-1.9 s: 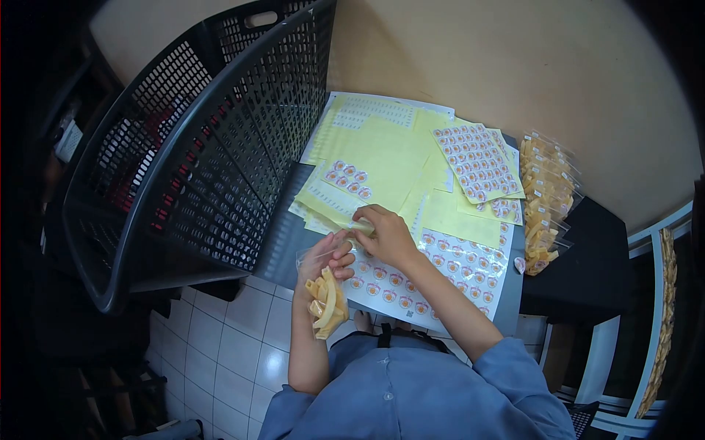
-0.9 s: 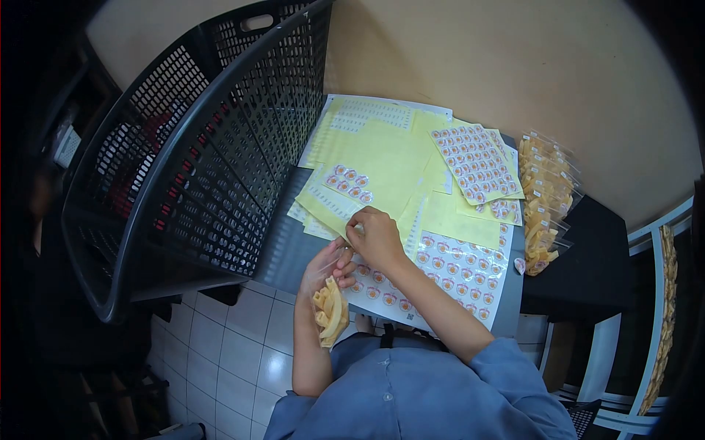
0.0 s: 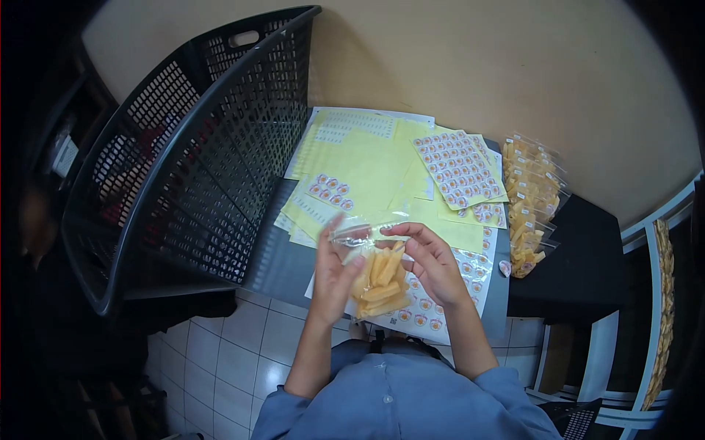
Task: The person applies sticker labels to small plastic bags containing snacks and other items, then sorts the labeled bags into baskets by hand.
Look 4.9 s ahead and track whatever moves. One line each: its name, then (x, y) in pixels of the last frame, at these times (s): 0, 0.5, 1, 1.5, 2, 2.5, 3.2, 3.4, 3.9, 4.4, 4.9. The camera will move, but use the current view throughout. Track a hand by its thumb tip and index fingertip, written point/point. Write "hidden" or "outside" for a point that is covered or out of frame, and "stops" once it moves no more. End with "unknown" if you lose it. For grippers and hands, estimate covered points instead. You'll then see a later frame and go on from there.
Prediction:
clear bag of yellow snack sticks: (378, 275) (424, 252) (428, 252) (429, 251) (427, 254) (427, 270) (318, 239) (307, 197) (310, 191) (315, 187) (316, 186)
left hand: (361, 252)/(341, 217) (422, 266)/(414, 238) (424, 271)/(415, 242) (418, 269)/(415, 239) (426, 278)/(414, 240) (423, 281)/(415, 245) (299, 219)/(317, 207) (296, 176)/(317, 172) (302, 173)/(320, 167) (304, 169)/(322, 164) (305, 168)/(323, 164)
right hand: (409, 243)/(390, 234) (417, 264)/(426, 261) (407, 271)/(412, 269) (404, 272)/(407, 266) (401, 274)/(402, 264) (413, 262)/(421, 257) (372, 208)/(371, 199) (350, 204)/(347, 193) (346, 207)/(350, 202) stops

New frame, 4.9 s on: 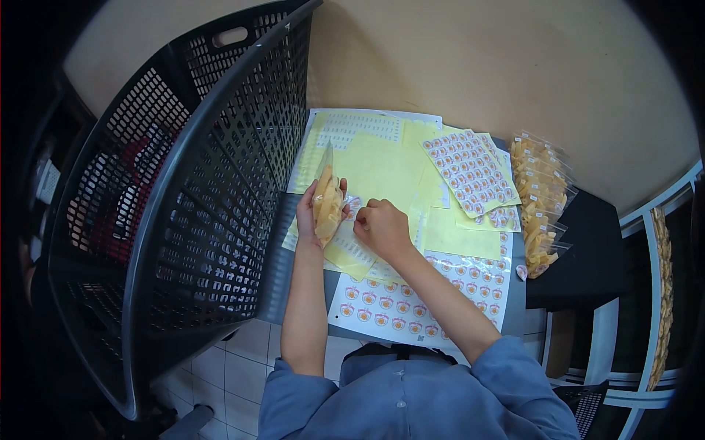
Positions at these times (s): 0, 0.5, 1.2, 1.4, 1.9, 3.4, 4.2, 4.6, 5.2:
clear bag of yellow snack sticks: (327, 202) (330, 202) (330, 202) (330, 201) (331, 204) (447, 229) (448, 231) (442, 230) (447, 234)
yellow sheet with a few round stickers: (372, 184) (373, 186) (373, 186) (372, 186) (372, 187) (356, 179) stops
round pink logo sticker: hidden hidden (369, 213) (370, 213) (371, 214) (464, 244) (456, 249) (466, 245) (462, 246)
left hand: (313, 183)/(333, 177) (315, 181)/(336, 175) (316, 180)/(336, 173) (317, 181)/(337, 175) (319, 181)/(338, 173) (436, 235)/(435, 211) (442, 231)/(435, 213) (434, 228)/(429, 211) (442, 232)/(436, 214)
right hand: (361, 225)/(365, 223) (363, 222)/(368, 223) (368, 217)/(375, 219) (370, 215)/(375, 218) (373, 212)/(377, 218) (461, 259)/(468, 261) (468, 254)/(474, 249) (471, 250)/(477, 249) unknown

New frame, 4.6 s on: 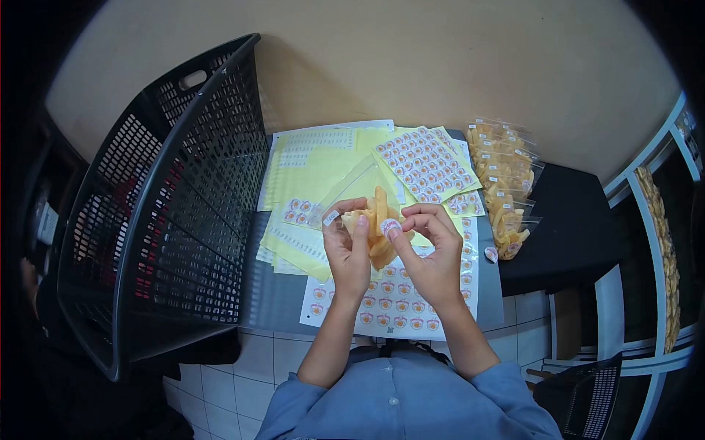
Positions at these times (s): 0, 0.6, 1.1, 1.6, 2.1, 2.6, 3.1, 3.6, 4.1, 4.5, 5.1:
clear bag of yellow snack sticks: (371, 219) (375, 221) (378, 226) (390, 235) (387, 239) (381, 243) (409, 248) (481, 263) (559, 222) (529, 193) (531, 193)
round pink logo sticker: (391, 228) (390, 230) (388, 231) (397, 236) (396, 237) (392, 247) (407, 257) (468, 281) (552, 230) (525, 201) (525, 203)
small white label sticker: (331, 218) (335, 219) (337, 220) (352, 221) (350, 215) (350, 219) (374, 223) hidden hidden hidden hidden
left hand: (362, 218)/(357, 204) (368, 219)/(362, 205) (390, 235)/(364, 206) (388, 243)/(370, 209) (386, 242)/(369, 212) (393, 258)/(371, 219) (414, 259)/(396, 227) (463, 289)/(444, 225) (481, 251)/(469, 219) (475, 241)/(459, 213) (485, 243)/(470, 216)

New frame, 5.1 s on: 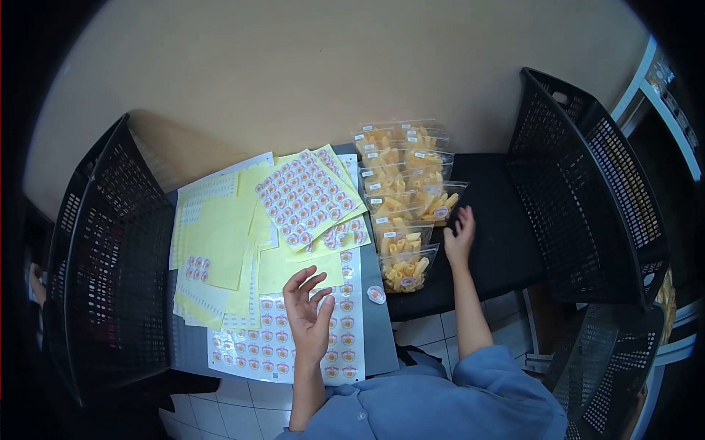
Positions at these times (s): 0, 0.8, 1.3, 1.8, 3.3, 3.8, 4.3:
left hand: (331, 299)/(306, 271) (259, 327)/(318, 304) (202, 369)/(294, 352) (195, 406)/(268, 385) (152, 439)/(153, 438) (134, 421)/(150, 431) (167, 419)/(151, 378)
right hand: (448, 229)/(469, 206) (257, 397)/(240, 365) (250, 401)/(244, 356) (270, 380)/(273, 357) (224, 322)/(211, 322) (202, 342)/(216, 343) (357, 351)/(364, 347)

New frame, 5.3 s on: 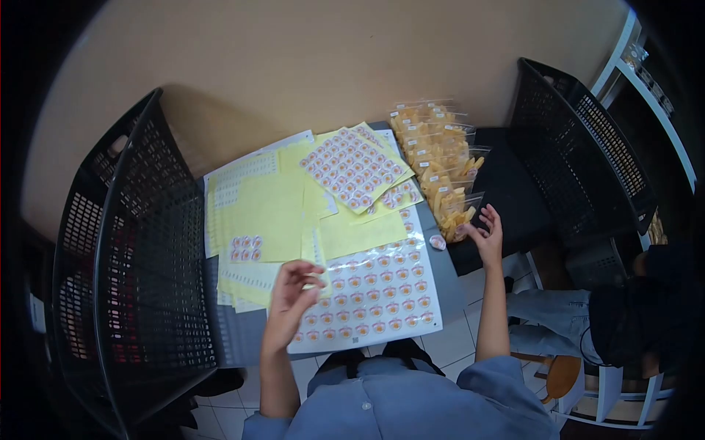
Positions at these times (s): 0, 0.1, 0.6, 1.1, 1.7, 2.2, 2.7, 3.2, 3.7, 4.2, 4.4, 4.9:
pair of labeled snack bags: (454, 216) (454, 216) (458, 216) (474, 218) (397, 254) (424, 262) (405, 264) (406, 241) (396, 236) (399, 232) (417, 227) (458, 198)
clear bag of yellow snack sticks: (443, 189) (443, 189) (443, 189) (465, 189) (453, 196) (448, 213) (449, 226) (601, 98) (568, 120) (557, 113) (556, 108) (535, 142)
left hand: (316, 289)/(311, 267) (382, 269)/(369, 240) (456, 225)/(427, 185) (488, 242)/(455, 203) (426, 278)/(401, 244) (451, 288)/(435, 244) (434, 294)/(426, 246) (446, 274)/(431, 216) (431, 261)/(420, 223) (431, 256)/(422, 223) (449, 254)/(437, 222) (495, 230)/(476, 204)
right hand: (466, 226)/(487, 206) (489, 203)/(497, 192) (461, 233)/(461, 200) (492, 227)/(484, 196) (458, 210)/(466, 199) (484, 230)/(462, 222) (478, 221)/(465, 189) (599, 114)/(606, 104) (568, 111)/(566, 119) (557, 122)/(558, 118) (552, 98)/(556, 109) (515, 221)/(499, 143)

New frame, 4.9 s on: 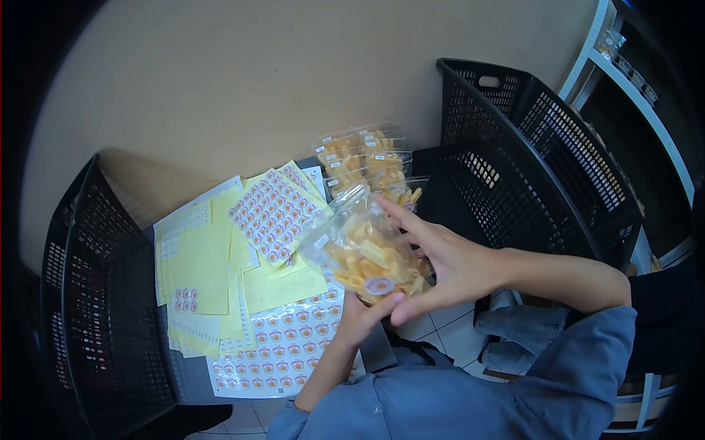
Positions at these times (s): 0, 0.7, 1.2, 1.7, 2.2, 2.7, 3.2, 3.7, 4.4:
clear bag of yellow snack sticks: (410, 196) (410, 196) (410, 196) (402, 204) (543, 96) hidden hidden hidden hidden
pair of labeled snack bags: (367, 253) (542, 139) (486, 206) (486, 206) (486, 206) (486, 206) (486, 206) (486, 206) hidden
clear bag of yellow snack sticks: (388, 181) (388, 181) (388, 181) (388, 181) (388, 181) (388, 181) (392, 190) (530, 76) hidden
clear bag of yellow snack sticks: (384, 164) (384, 164) (384, 164) (384, 164) (384, 164) (384, 164) (384, 164) (384, 164) (405, 139)
left hand: (398, 299)/(384, 263) (339, 259)/(333, 238) (334, 259)/(328, 242) (323, 259)/(315, 245) (326, 260)/(320, 246) stops
right hand: (398, 306)/(380, 200) (541, 144)/(544, 133) (541, 92)/(558, 87) (414, 186)/(411, 177) (567, 68)/(569, 70) (489, 91)/(488, 73) (404, 178)/(400, 170) (562, 69)/(567, 69) (419, 114)/(421, 113)

